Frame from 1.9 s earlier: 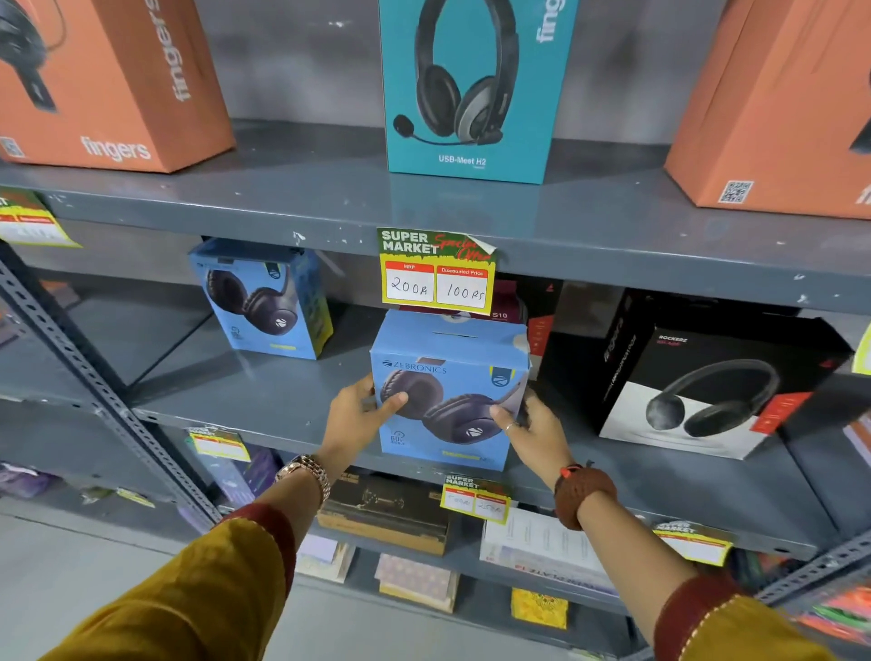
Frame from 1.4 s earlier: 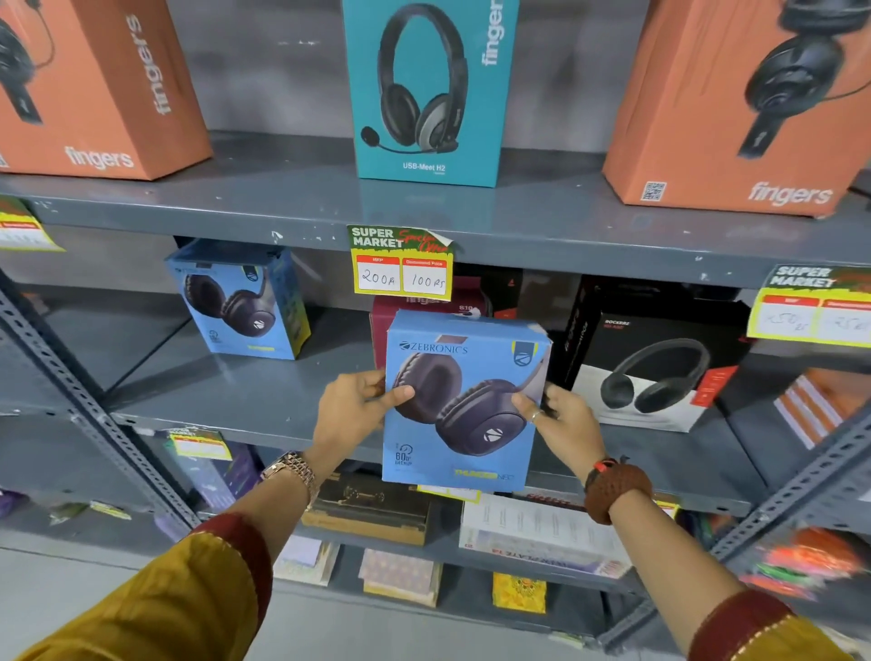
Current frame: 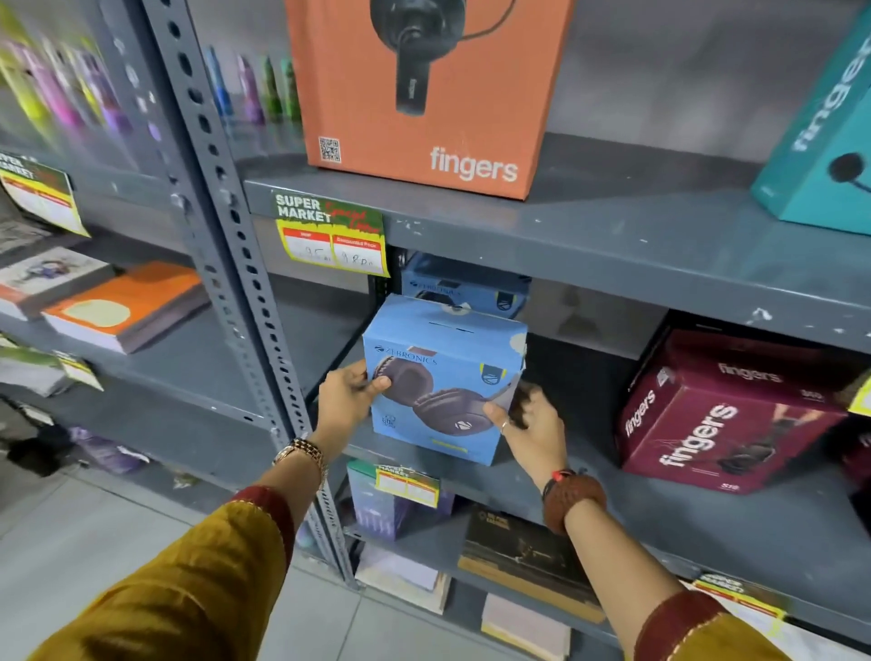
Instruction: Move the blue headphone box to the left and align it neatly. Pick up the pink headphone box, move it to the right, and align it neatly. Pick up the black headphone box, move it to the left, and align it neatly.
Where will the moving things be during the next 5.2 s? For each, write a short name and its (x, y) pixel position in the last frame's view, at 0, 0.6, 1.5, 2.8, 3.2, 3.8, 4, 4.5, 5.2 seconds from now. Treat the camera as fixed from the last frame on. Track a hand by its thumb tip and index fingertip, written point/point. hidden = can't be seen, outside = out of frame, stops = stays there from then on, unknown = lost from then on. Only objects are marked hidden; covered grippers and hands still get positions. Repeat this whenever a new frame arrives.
light blue Zebronics headphone box: (442, 382) (413, 385) stops
dark pink Fingers headphone box: (728, 416) (728, 416) (743, 443) (602, 413) (581, 414) stops
left hand: (386, 381)/(396, 366) (452, 464)/(443, 457) (694, 459)/(680, 409) (573, 476)/(554, 421) (585, 507)/(576, 484) outside outside outside outside
right hand: (486, 412)/(505, 387) (675, 542)/(674, 525) (807, 478)/(815, 445) (664, 455)/(677, 416) (733, 500)/(738, 463) outside outside outside outside

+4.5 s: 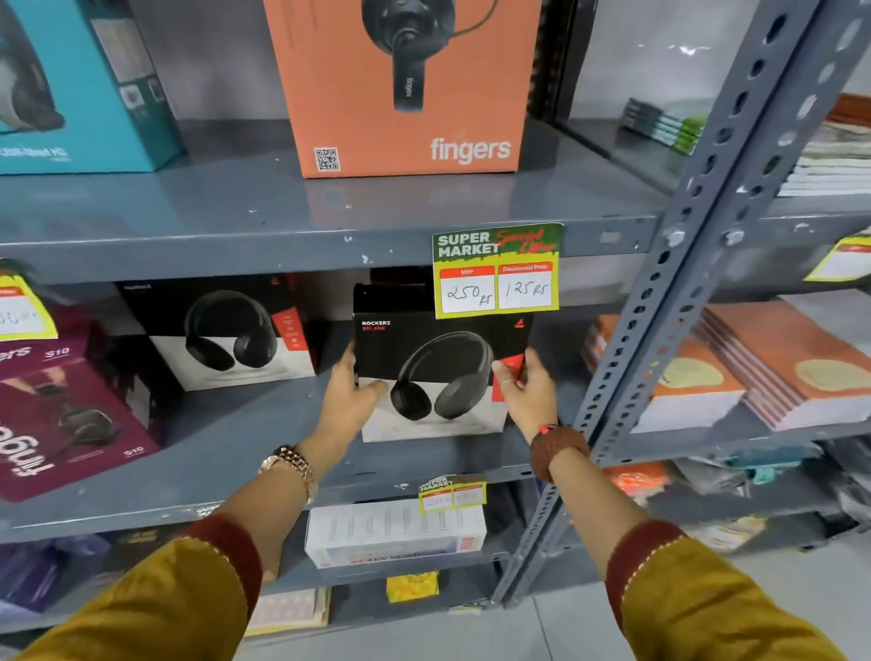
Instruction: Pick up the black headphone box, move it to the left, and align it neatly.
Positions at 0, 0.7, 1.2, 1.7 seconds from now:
black and white Rockerz headphone box: (438, 368) (414, 415) (270, 381) (266, 371)
left hand: (383, 386)/(370, 342) (334, 417)/(321, 380) (163, 433)/(156, 364) (126, 441)/(127, 383)
right hand: (498, 363)/(515, 353) (469, 395)/(479, 400) (305, 374)/(317, 383) (291, 387)/(323, 374)

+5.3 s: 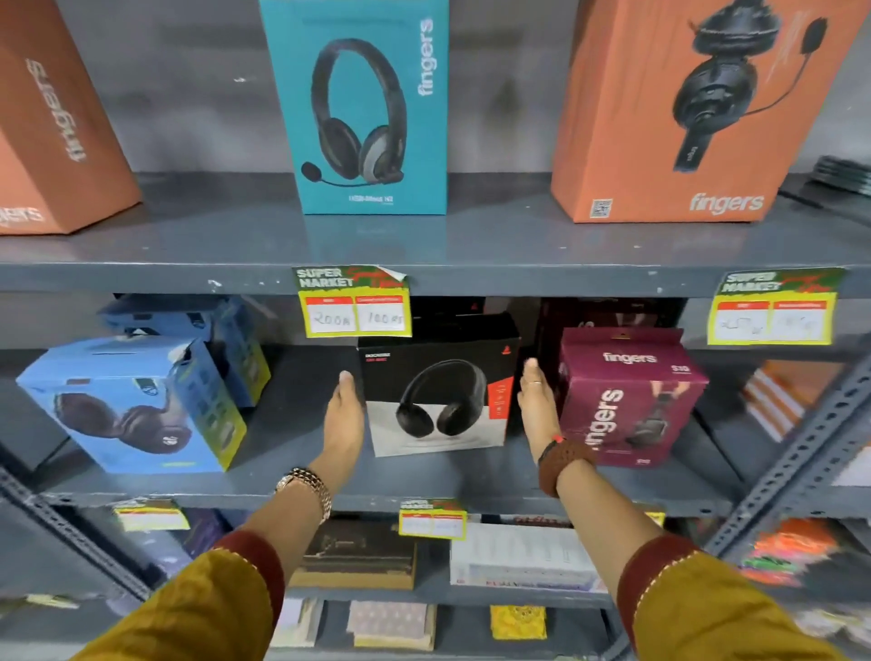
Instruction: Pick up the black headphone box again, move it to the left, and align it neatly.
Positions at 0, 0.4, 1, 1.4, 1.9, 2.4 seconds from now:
light blue Zebronics headphone box: (133, 406) (133, 406) (133, 406) (133, 406) (89, 409) (93, 400)
left hand: (338, 374)/(348, 379) (331, 375)/(358, 383) (290, 412)/(307, 413) (83, 455)/(109, 462) outside/(55, 406) outside/(64, 400)

